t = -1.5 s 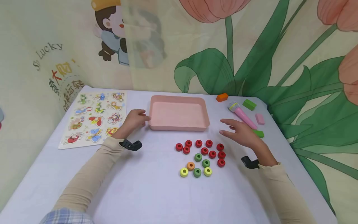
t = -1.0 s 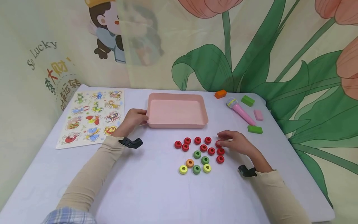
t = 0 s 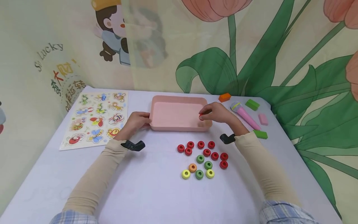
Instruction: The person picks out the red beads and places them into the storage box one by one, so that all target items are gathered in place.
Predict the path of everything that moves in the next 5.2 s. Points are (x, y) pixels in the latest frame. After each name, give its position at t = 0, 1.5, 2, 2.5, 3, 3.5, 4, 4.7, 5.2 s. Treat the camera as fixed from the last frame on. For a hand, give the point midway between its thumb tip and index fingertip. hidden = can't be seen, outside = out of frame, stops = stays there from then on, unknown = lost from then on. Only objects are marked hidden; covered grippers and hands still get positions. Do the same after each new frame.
red bead: (201, 116) (194, 121) stops
red bead: (211, 145) (211, 145) (211, 144) (208, 125) (187, 111) stops
right hand: (199, 117) (208, 128) (207, 145) (206, 124) (185, 110) (183, 112) (183, 105) (223, 135) (222, 152)

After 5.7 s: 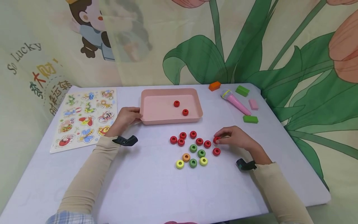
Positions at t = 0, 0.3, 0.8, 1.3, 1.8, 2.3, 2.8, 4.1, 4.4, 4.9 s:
red bead: (216, 140) (208, 117) (174, 107) (167, 115) stops
red bead: (216, 152) (216, 152) (216, 152) (216, 152) (216, 152) (216, 152) (216, 152) (188, 102) (183, 101) (184, 105)
right hand: (214, 139) (206, 115) (173, 106) (164, 115) (168, 108) (209, 126) (213, 150) (188, 102) (182, 100) (182, 103)

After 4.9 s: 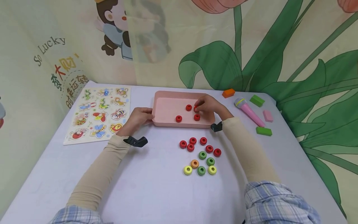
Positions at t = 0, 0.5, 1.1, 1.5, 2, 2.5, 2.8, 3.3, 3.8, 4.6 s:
red bead: (217, 152) (217, 152) (217, 152) (217, 152) (219, 120) (196, 95) (189, 98) (188, 102) stops
right hand: (194, 108) (197, 104) (215, 136) (215, 151) (217, 120) (194, 95) (187, 97) (185, 101) (186, 102) (194, 103)

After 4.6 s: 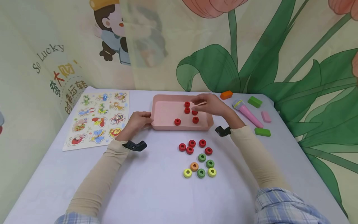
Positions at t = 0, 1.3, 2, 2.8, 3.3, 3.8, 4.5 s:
red bead: (209, 151) (207, 127) (177, 98) (174, 107) stops
right hand: (192, 106) (205, 128) (174, 99) (171, 108) (171, 107) (178, 106) (198, 143)

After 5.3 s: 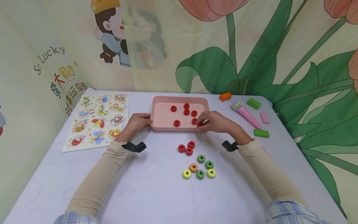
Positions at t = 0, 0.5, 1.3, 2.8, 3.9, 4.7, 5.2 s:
red bead: (200, 126) (181, 105) (177, 113) stops
red bead: (191, 144) (191, 144) (191, 144) (192, 145) (196, 105) stops
right hand: (196, 128) (178, 108) (174, 116) (190, 144) (195, 104) (191, 106) (191, 103)

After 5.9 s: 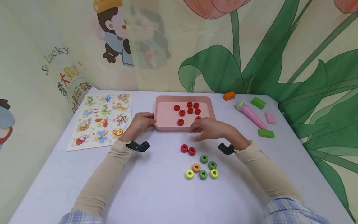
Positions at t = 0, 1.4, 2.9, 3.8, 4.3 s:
red bead: (192, 151) (177, 105) (169, 111) stops
red bead: (184, 148) (184, 148) (184, 148) (183, 149) (187, 114)
right hand: (190, 137) (175, 107) (175, 118) (180, 151) (185, 115)

